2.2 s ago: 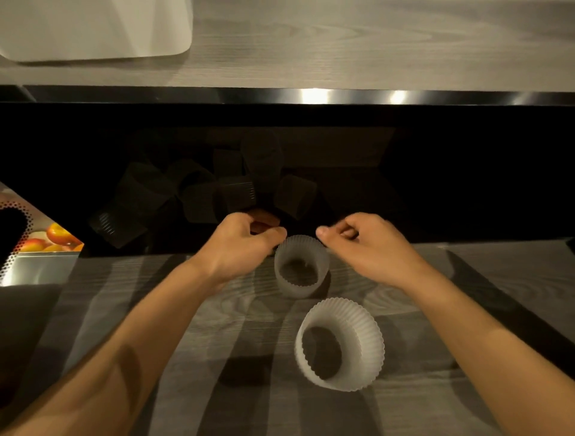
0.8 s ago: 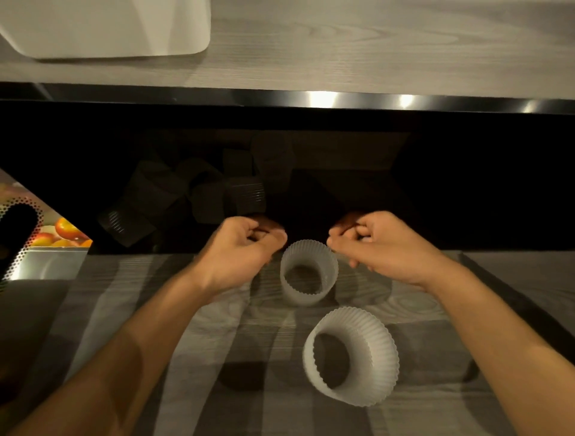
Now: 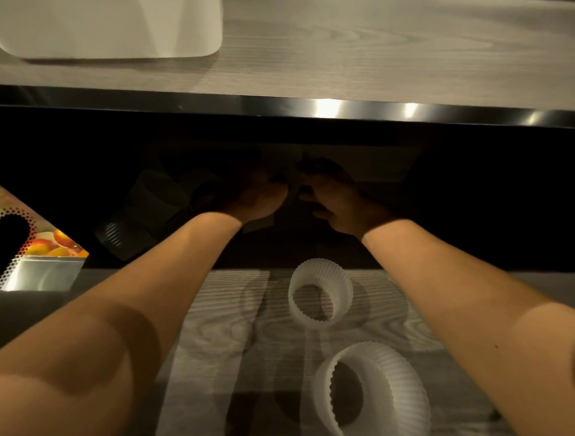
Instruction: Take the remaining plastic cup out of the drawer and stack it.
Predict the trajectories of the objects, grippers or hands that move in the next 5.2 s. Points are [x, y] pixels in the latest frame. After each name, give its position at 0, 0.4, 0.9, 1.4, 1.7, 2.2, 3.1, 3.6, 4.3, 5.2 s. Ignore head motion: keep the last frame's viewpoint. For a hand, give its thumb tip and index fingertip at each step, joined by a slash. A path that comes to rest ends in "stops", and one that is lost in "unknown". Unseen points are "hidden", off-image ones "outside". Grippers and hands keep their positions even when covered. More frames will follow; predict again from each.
ribbed translucent plastic cup: [289, 175] [302, 174] [327, 223] [325, 227] [322, 220] [322, 225] [341, 188] [317, 192] [320, 203] [330, 283]
ribbed translucent plastic cup: [255, 209] [255, 209] [255, 209] [255, 209] [255, 209] [265, 210] [283, 212] [280, 207] [306, 225] hidden
ribbed translucent plastic cup: [216, 218] [216, 218] [216, 218] [216, 218] [216, 218] [216, 218] [216, 218] hidden hidden [192, 230]
left hand: [278, 179]/[274, 171] [289, 187]/[285, 181] [320, 213]/[302, 218] [307, 206]/[298, 207] [305, 217]/[301, 217] [305, 238]/[296, 218] [291, 194]/[276, 198] [289, 183]/[292, 199] [284, 193]/[318, 242] [261, 223]/[245, 258]
right hand: [298, 167]/[302, 164] [310, 171]/[313, 172] [342, 236]/[339, 236] [344, 234]/[345, 224] [340, 223]/[339, 211] [347, 249]/[337, 217] [339, 219]/[362, 181] [313, 227]/[331, 174] [322, 250]/[331, 200] [346, 295]/[335, 228]

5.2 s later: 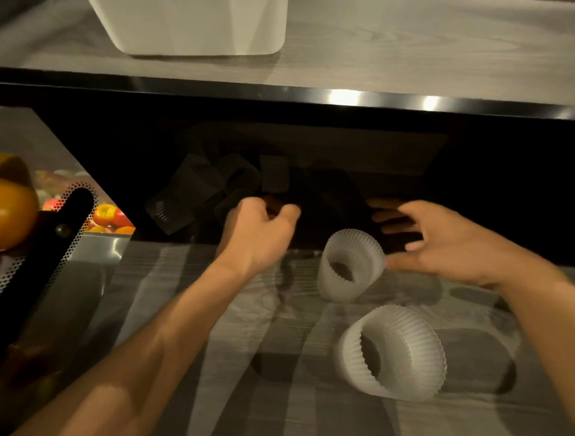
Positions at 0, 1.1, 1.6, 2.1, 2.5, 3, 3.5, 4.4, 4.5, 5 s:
ribbed translucent plastic cup: [234, 207] [256, 203] [270, 217] [265, 225] [257, 228] [255, 232] stops
ribbed translucent plastic cup: [274, 173] [291, 173] [268, 200] [264, 212] [255, 222] [252, 228] stops
ribbed translucent plastic cup: [169, 212] [169, 212] [169, 212] [169, 212] [169, 212] [176, 213] [168, 211] [212, 208] [211, 208] [213, 212]
ribbed translucent plastic cup: [198, 180] [198, 180] [198, 180] [198, 180] [198, 180] [196, 183] [214, 198] [227, 176] [229, 175] [226, 192]
left hand: [295, 202]/[282, 232] [279, 209]/[232, 181] [288, 228]/[254, 236] [276, 241]/[251, 239] [253, 227]/[230, 238] [185, 225]/[168, 230] [180, 215]/[154, 211] [223, 217]/[203, 187] [223, 218]/[201, 184] [223, 220]/[207, 193]
right hand: [370, 268]/[361, 210] [297, 189]/[304, 148] [273, 234]/[271, 201] [275, 246]/[264, 223] [290, 234]/[275, 207] [207, 196]/[181, 148] [223, 217]/[203, 165] [219, 198]/[225, 149] [221, 198]/[225, 155] [222, 215]/[221, 178]

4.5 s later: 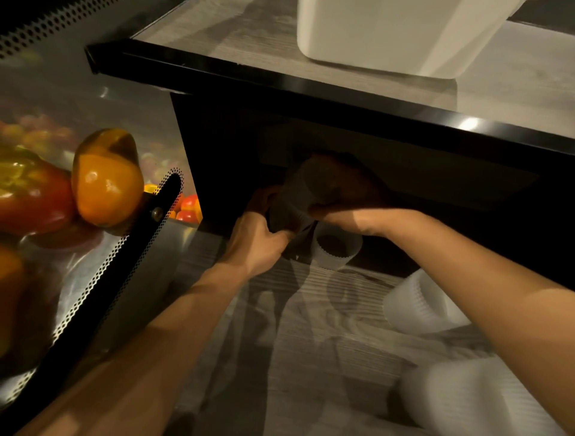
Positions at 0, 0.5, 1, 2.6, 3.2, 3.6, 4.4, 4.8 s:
ribbed translucent plastic cup: [310, 183] [300, 199] [298, 193] [342, 238] stops
ribbed translucent plastic cup: hidden hidden hidden [314, 187] [337, 167] [323, 166] [344, 156] [344, 165]
ribbed translucent plastic cup: hidden [276, 145] [276, 145] hidden [305, 167] [305, 169] hidden hidden
ribbed translucent plastic cup: hidden hidden hidden hidden hidden hidden [287, 173] [304, 172]
left hand: [301, 226]/[282, 188] [300, 228]/[285, 197] [303, 223]/[289, 198] unknown
right hand: [306, 207]/[312, 163] [299, 222]/[300, 184] [303, 215]/[311, 161] [312, 198]/[316, 184] [339, 187]/[341, 151] [327, 184]/[322, 155] [342, 162]/[348, 138] [344, 181]/[354, 148]

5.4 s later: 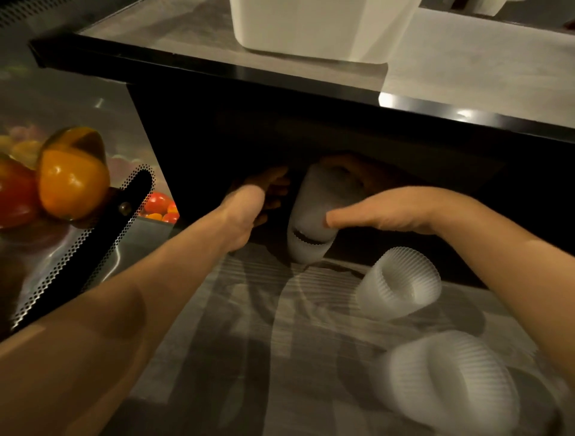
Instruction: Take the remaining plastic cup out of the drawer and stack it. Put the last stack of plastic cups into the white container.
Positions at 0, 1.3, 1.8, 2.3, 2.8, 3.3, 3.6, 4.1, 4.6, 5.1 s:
stack of ribbed translucent plastic cups: [447, 382] [447, 382] [447, 382] [447, 382] [447, 382] [447, 382] [424, 397] [417, 368] hidden outside
short stack of ribbed translucent plastic cups: [394, 288] [394, 288] [394, 288] [392, 288] [520, 341] [527, 386] [464, 383] [479, 325] hidden hidden
ribbed translucent plastic cup: [309, 245] [421, 255] hidden hidden hidden hidden hidden hidden hidden hidden
ribbed translucent plastic cup: [327, 196] [457, 204] [431, 235] [422, 249] outside outside [542, 341] outside hidden hidden
left hand: [282, 169]/[289, 177] [429, 258]/[410, 193] [425, 277]/[409, 228] [401, 299]/[397, 234] outside/[556, 246] outside/[555, 301] outside/[484, 313] [554, 412]/[514, 262] unknown
right hand: [317, 223]/[317, 186] [469, 262]/[469, 195] [447, 289]/[452, 233] [421, 300]/[426, 251] outside outside outside/[554, 343] [572, 411]/outside unknown

